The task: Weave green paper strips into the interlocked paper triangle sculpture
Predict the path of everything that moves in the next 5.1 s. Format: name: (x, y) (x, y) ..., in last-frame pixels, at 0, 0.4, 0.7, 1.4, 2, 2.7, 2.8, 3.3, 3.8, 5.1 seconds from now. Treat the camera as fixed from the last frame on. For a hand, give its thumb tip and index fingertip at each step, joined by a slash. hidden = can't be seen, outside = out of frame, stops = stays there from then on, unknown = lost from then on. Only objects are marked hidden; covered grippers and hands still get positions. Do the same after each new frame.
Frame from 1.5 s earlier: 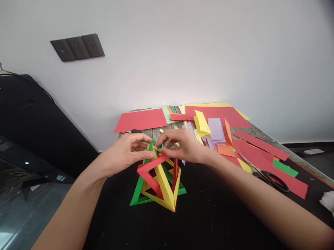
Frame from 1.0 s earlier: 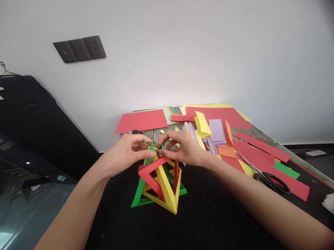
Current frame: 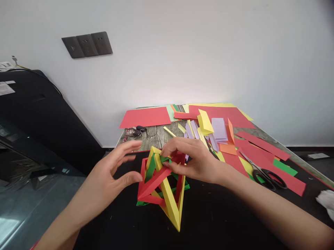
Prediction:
interlocked paper triangle sculpture: (163, 185) (158, 194) (165, 187) (169, 179) (169, 181) (170, 189) (171, 189) (178, 191) (181, 193) (180, 185)
left hand: (144, 174)/(141, 148) (143, 211)/(135, 173) (143, 195)/(144, 181) (145, 187)/(147, 176) (140, 193)/(143, 179) (141, 206)/(144, 192) (141, 207)/(143, 194) (140, 201)/(138, 184) (180, 167)/(179, 159) (183, 162)/(188, 156)
right hand: (169, 162)/(166, 162) (166, 165)/(163, 160) (176, 164)/(174, 141) (175, 171)/(163, 145) (178, 164)/(164, 140) (178, 163)/(169, 156) (179, 162)/(173, 161) (178, 171)/(175, 171) (183, 173)/(181, 159) (185, 159)/(182, 155)

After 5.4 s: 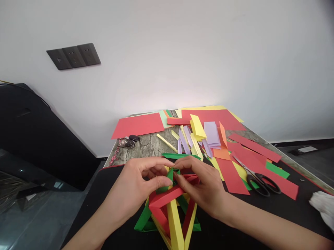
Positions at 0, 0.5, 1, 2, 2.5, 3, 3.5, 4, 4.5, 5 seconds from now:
left hand: (172, 180)/(178, 167) (173, 179)/(179, 168) (174, 164)/(180, 169) (174, 166)/(179, 165) (175, 166)/(179, 165) (176, 166)/(179, 166) (173, 167)/(178, 168) stops
right hand: (177, 173)/(175, 173) (177, 171)/(175, 172) (177, 169)/(175, 170) (179, 168)/(176, 168) (180, 168)/(176, 169) (180, 167)/(176, 168) (179, 167)/(176, 166) (178, 165)/(173, 165) (178, 166)/(172, 165) (179, 167)/(176, 167)

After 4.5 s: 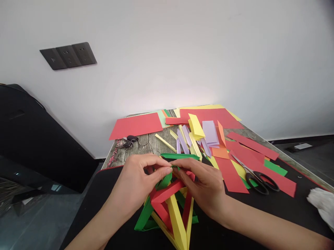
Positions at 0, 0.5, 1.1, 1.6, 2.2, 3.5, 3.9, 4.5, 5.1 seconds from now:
interlocked paper triangle sculpture: (170, 207) (170, 207) (170, 206) (167, 206) (169, 208) (169, 203) (168, 202) (169, 195) (168, 192)
folded green paper strip: (180, 156) (180, 156) (180, 156) (180, 156) (180, 156) (180, 156) (180, 156) (189, 148) (191, 162)
left hand: (171, 168)/(174, 171) (171, 170)/(173, 173) (171, 170)/(174, 175) (171, 170)/(172, 175) (172, 172)/(175, 171) (173, 169)/(176, 172) (172, 168)/(175, 171) (173, 165)/(175, 164) (172, 164)/(174, 162)
right hand: (178, 167)/(171, 166) (179, 168)/(176, 168) (176, 169)/(175, 163) (179, 171)/(175, 161) (177, 171)/(175, 166) (209, 147)/(210, 146) (204, 152)/(207, 158) (194, 150)/(193, 152) (188, 153)/(181, 158)

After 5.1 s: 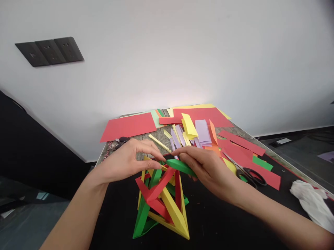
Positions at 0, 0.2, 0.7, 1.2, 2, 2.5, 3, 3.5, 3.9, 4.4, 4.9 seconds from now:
interlocked paper triangle sculpture: (161, 197) (161, 196) (160, 196) (161, 195) (158, 200) stops
folded green paper strip: (182, 167) (184, 167) (186, 159) (189, 170) (174, 175) (165, 170) (178, 184) (171, 182) (161, 173) (167, 186) (163, 176)
left hand: (165, 167)/(167, 165) (165, 166)/(166, 163) (165, 165)/(164, 163) (165, 164)/(163, 160) (163, 166)/(163, 161) (162, 166)/(162, 162) stops
right hand: (181, 154)/(174, 160) (180, 150)/(177, 156) (182, 140)/(181, 153) (175, 157)/(174, 160) (172, 168)/(171, 171) (168, 164)/(166, 165) (164, 162)/(168, 162) (174, 166)/(173, 172) (173, 165)/(171, 170) (170, 165)/(169, 167) (173, 166)/(170, 171)

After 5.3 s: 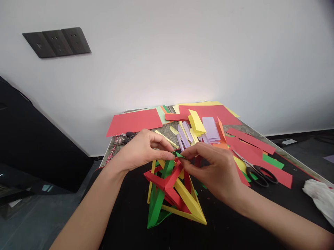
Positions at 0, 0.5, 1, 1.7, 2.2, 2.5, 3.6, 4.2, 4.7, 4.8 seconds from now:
interlocked paper triangle sculpture: (171, 192) (171, 192) (171, 191) (172, 191) (173, 191) (172, 188) (173, 184) stops
folded green paper strip: (184, 160) (183, 158) (180, 158) (179, 156) (180, 157) (190, 163) (187, 158) stops
left hand: (178, 158)/(175, 153) (177, 158)/(175, 154) (176, 159)/(175, 154) (176, 157)/(175, 154) (177, 158)/(173, 155) (175, 155)/(172, 152) (170, 158)/(160, 155) (170, 154)/(160, 146) (169, 155)/(163, 146) (170, 155)/(163, 147)
right hand: (185, 157)/(184, 163) (187, 157)/(185, 163) (185, 156)/(183, 162) (185, 156)/(183, 162) (181, 159)/(177, 160) (176, 157)/(173, 157) (172, 153)/(164, 150) (171, 151)/(166, 151) stops

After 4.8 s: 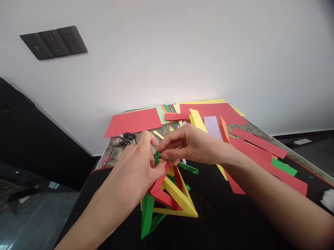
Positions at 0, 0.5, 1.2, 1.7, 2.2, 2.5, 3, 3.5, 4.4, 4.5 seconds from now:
left hand: (164, 162)/(156, 152) (165, 160)/(156, 152) (155, 157)/(153, 157) (158, 158)/(155, 164) (161, 160)/(155, 163) (161, 158)/(156, 163) (161, 161)/(157, 167) (161, 162)/(156, 168) (156, 169)/(148, 172) (158, 169)/(148, 174)

